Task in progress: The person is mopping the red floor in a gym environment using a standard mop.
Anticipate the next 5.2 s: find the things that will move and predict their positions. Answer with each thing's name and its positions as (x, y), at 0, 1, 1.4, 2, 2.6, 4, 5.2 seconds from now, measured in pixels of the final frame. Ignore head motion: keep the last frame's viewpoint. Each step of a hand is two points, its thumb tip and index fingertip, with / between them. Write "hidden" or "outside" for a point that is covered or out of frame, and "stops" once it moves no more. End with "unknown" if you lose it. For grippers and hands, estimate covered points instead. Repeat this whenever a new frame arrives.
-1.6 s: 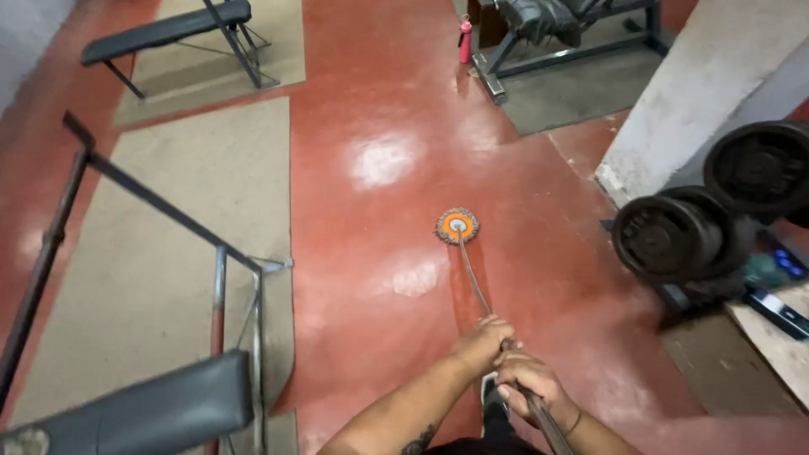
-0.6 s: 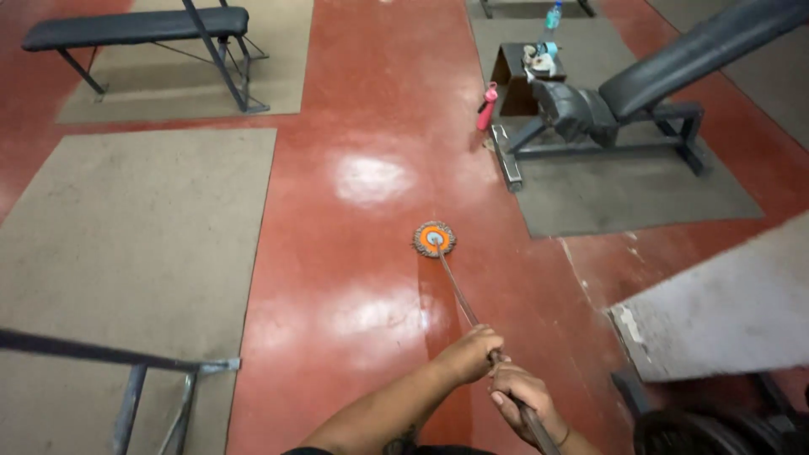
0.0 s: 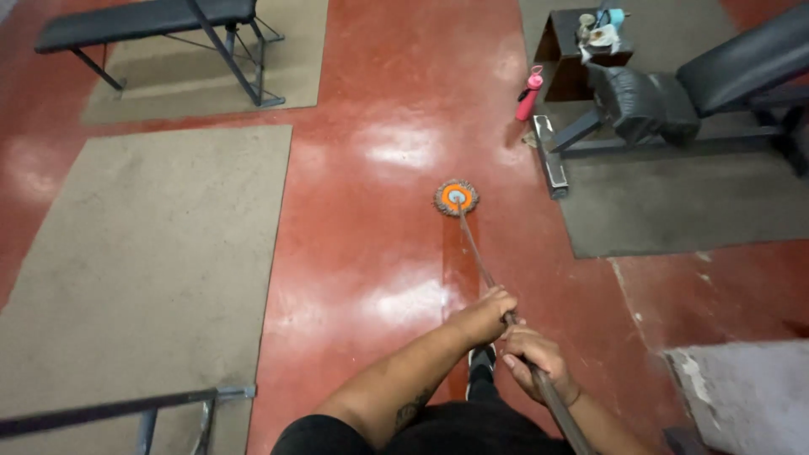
mop with round orange head: (456, 198) (401, 221) (379, 191) (372, 124) (393, 73) outside outside
left hand: (518, 323)/(508, 314) (470, 350)/(463, 340) (437, 329)/(429, 322) (414, 250)/(415, 239) (432, 188)/(431, 179) (447, 32)/(450, 27) outside
right hand: (505, 355)/(508, 355) (436, 384)/(437, 384) (390, 354)/(392, 353) (379, 247)/(381, 247) (401, 170)/(406, 167) outside outside

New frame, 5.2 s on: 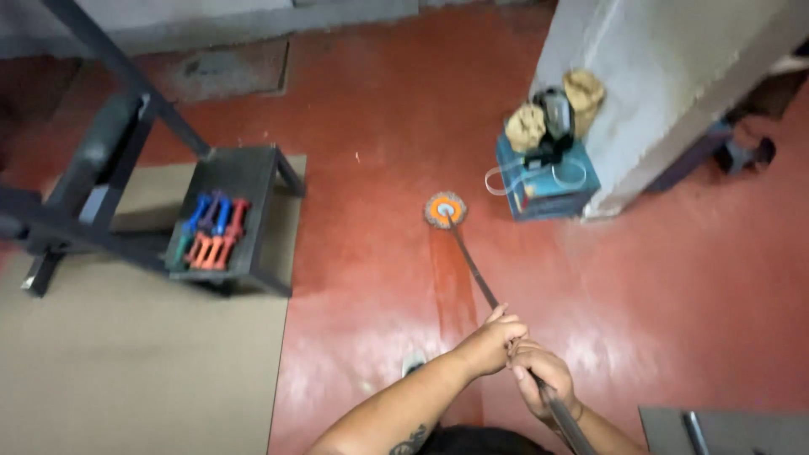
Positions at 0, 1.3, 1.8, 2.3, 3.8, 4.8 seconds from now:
mop with round orange head: (445, 211) (432, 36) (417, 0) outside outside outside
left hand: (520, 350)/(513, 348) (492, 138)/(487, 129) (459, 88)/(457, 80) (460, 63)/(459, 56) (447, 8)/(447, 3) (442, 48)/(444, 47)
right hand: (514, 360)/(513, 362) (482, 99)/(480, 103) (445, 57)/(445, 62) (446, 27)/(447, 24) outside (431, 15)/(438, 8)

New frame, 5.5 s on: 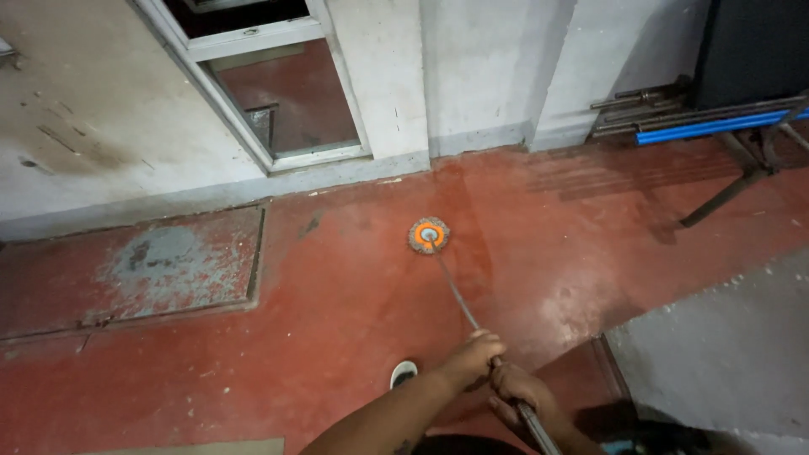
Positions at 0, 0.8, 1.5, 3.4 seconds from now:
mop with round orange head: (429, 236) (405, 166) (408, 184) (377, 216)
left hand: (493, 361)/(496, 360) (467, 271)/(463, 277) (469, 287)/(468, 289) (429, 339)/(430, 337)
right hand: (497, 403)/(513, 403) (447, 294)/(464, 291) (448, 314)/(462, 317) (398, 381)/(416, 383)

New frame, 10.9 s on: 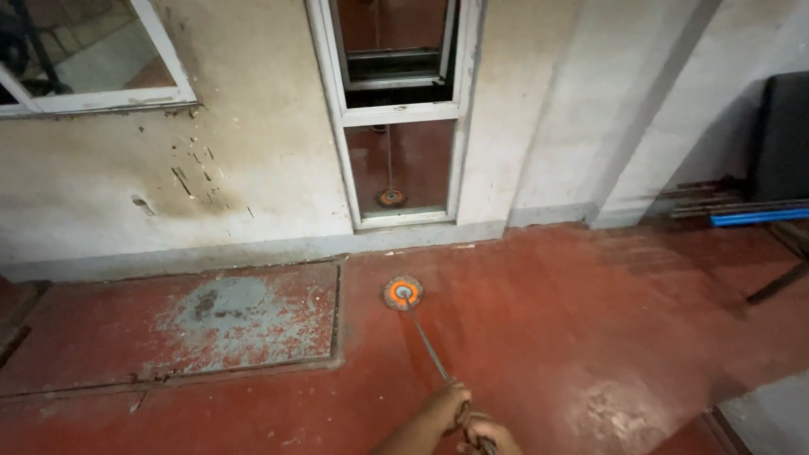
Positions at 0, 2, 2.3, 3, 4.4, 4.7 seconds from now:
mop with round orange head: (403, 293) (413, 433) (425, 438) outside outside outside
left hand: (467, 402)/(465, 405) outside outside outside outside outside

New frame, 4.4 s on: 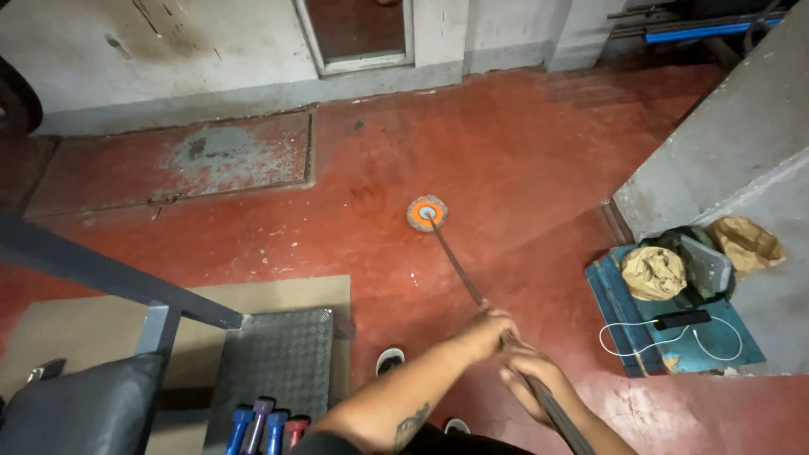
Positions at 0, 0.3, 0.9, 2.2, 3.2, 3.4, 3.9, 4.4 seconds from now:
mop with round orange head: (427, 214) (434, 218) (453, 236) (456, 216) (460, 228) (469, 240) (460, 221) (424, 243)
left hand: (502, 344)/(513, 337) (514, 346)/(522, 346) (511, 380)/(515, 367) (494, 332)/(498, 326) (512, 362)/(516, 354) (544, 402)/(536, 392) (506, 346)/(505, 341) (499, 383)/(502, 375)
right hand: (503, 376)/(514, 380) (513, 393)/(523, 392) (515, 420)/(530, 427) (499, 362)/(516, 369) (522, 399)/(537, 408) outside (504, 389)/(518, 386) (507, 446)/(503, 426)

